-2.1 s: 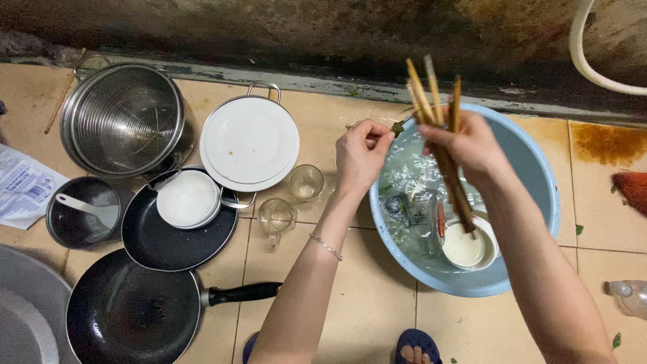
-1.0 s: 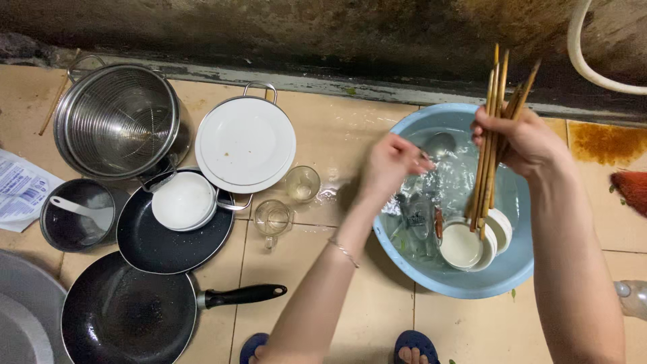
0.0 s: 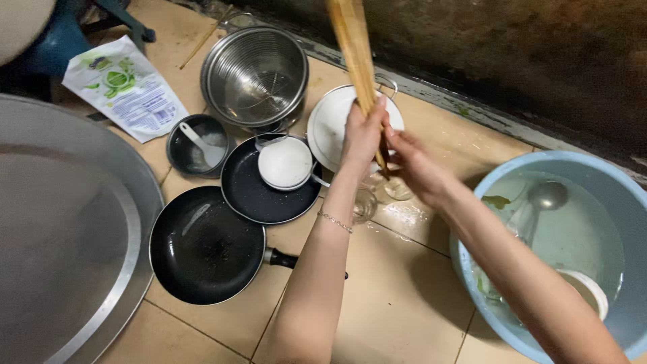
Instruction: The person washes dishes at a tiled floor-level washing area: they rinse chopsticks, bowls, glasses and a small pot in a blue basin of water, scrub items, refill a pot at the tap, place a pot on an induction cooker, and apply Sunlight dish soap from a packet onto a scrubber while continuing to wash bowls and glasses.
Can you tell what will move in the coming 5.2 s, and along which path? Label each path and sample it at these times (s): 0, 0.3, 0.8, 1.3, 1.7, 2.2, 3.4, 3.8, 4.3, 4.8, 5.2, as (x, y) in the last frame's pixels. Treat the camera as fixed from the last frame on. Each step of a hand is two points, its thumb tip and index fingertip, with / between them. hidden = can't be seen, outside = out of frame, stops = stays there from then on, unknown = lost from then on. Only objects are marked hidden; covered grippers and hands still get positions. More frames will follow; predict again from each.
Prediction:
bunch of wooden chopsticks: (362, 81) (339, 74) (305, 79) (200, 150) (183, 120) (348, 91) (384, 115) stops
steel ladle with wooden handle: (534, 222) (534, 222) (534, 222) (534, 222) (534, 222) (534, 222) (536, 205) (526, 144) (392, 124) (374, 128) (377, 142)
left hand: (382, 99)/(381, 109) (385, 95)/(381, 96) (368, 99)/(349, 101) (258, 159)/(252, 166) (234, 147)/(221, 150) (342, 132)/(336, 123) (492, 170)/(495, 130) (504, 159)/(500, 150) (374, 135)/(369, 135) (360, 145)/(360, 134) (358, 147)/(356, 133)
right hand: (389, 131)/(378, 142) (421, 111)/(389, 118) (401, 113)/(366, 123) (373, 130)/(347, 147) (367, 133)/(351, 141) (421, 111)/(422, 101) (531, 176)/(526, 177) (542, 117)/(534, 116) (447, 137)/(445, 130) (542, 186)/(562, 177) (486, 213)/(493, 210)

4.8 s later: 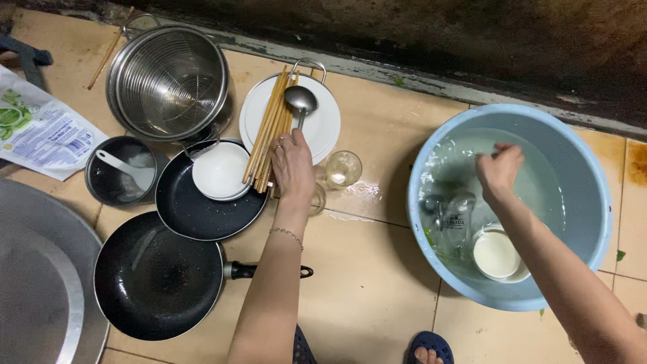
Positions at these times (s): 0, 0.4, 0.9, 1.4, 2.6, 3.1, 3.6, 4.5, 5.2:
steel ladle with wooden handle: (297, 136) (302, 152) (299, 150) (304, 155) (312, 203) stops
black-handled scissors: (433, 207) (433, 207) (435, 197) (452, 167) (335, 146) (336, 143) (305, 146) (277, 158) (277, 158)
metal spoon: hidden hidden hidden hidden hidden hidden (446, 148) (370, 124) (312, 126)
left hand: (299, 149)/(296, 138) (297, 152)/(292, 138) (294, 151)/(286, 131) (292, 153)/(278, 126) (283, 156)/(277, 139) (346, 160)/(323, 147) (316, 160)/(292, 141) (351, 139)/(348, 138) (302, 150)/(288, 129)
right hand: (484, 157)/(500, 146) (439, 193)/(445, 188) (438, 198)/(436, 192) (452, 171)/(446, 166) (331, 131)/(329, 126) (331, 130)/(337, 133) (461, 91)/(448, 92) (407, 72)/(383, 77) (472, 230)/(463, 207)

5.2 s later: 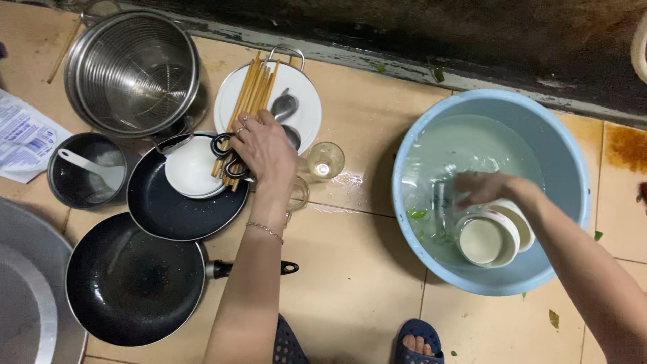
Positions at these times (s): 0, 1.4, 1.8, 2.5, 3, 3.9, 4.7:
metal spoon: (279, 113) (261, 154) stops
clear glass mug with logo: (441, 207) (380, 113) (358, 139) (338, 154) hidden hidden hidden
left hand: (279, 141)/(262, 119) (324, 120)/(320, 108) (322, 149)/(323, 152) (315, 142)/(309, 145) (386, 124)/(371, 156) unknown
right hand: (460, 211)/(451, 188) (374, 116)/(405, 87) (344, 143)/(371, 115) (334, 157)/(347, 127) (419, 128)/(424, 165) outside unknown

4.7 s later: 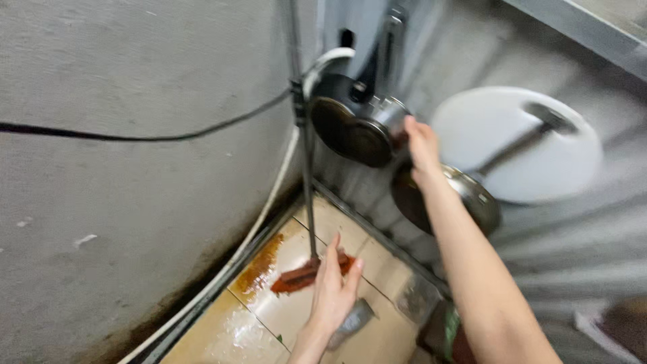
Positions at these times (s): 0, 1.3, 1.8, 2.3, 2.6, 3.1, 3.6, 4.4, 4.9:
small steel saucepan: (378, 131) outside outside outside outside outside outside outside hidden
left hand: (359, 260)/(334, 232) outside outside outside outside outside outside outside outside
right hand: (411, 121)/(403, 130) outside outside outside outside outside outside outside outside

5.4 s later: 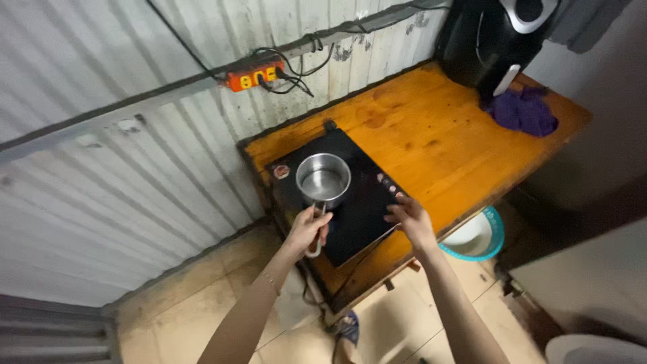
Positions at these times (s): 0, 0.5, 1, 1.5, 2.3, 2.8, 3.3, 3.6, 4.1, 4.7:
small steel saucepan: (323, 180) (338, 175) (341, 179) (339, 182) (315, 164) (315, 164) (315, 164) (315, 164) (329, 175) (336, 167)
black power plug with cord: (330, 125) (330, 125) (347, 128) (469, 175) (204, 125) (269, 112) (270, 110) (271, 114) (254, 101) (254, 101)
left hand: (329, 213)/(326, 219) (342, 208)/(337, 215) (330, 213)/(315, 212) (334, 192)/(324, 176) (226, 167)/(225, 164) (244, 154)/(243, 148) (250, 150)/(249, 143) (247, 151)/(247, 147) (328, 225)/(331, 233) (337, 203)/(325, 177)
right hand: (396, 211)/(397, 203) (348, 140)/(355, 140) (344, 145)/(357, 142) (471, 197)/(482, 211) (232, 145)/(242, 143) (280, 119)/(281, 125) (278, 118)/(278, 122) (273, 113)/(273, 117) (391, 157)/(391, 156) (407, 258)/(404, 225)

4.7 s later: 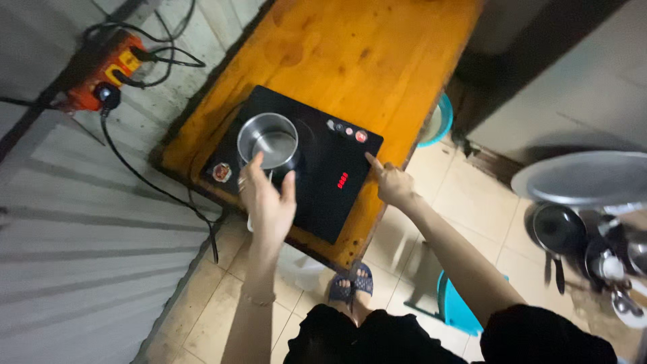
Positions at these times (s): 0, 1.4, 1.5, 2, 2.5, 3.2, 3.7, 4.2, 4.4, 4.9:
left hand: (290, 177)/(260, 155) (333, 184)/(315, 163) (333, 184)/(316, 163) (334, 183)/(316, 162) (336, 184)/(318, 164) (408, 190)/(399, 165) (562, 289)/(580, 260) outside outside outside
right hand: (383, 185)/(368, 152) (392, 182)/(371, 146) (391, 179)/(372, 143) (375, 219)/(345, 198) (376, 207)/(355, 175) (396, 204)/(412, 174) (531, 292)/(569, 281) outside outside outside

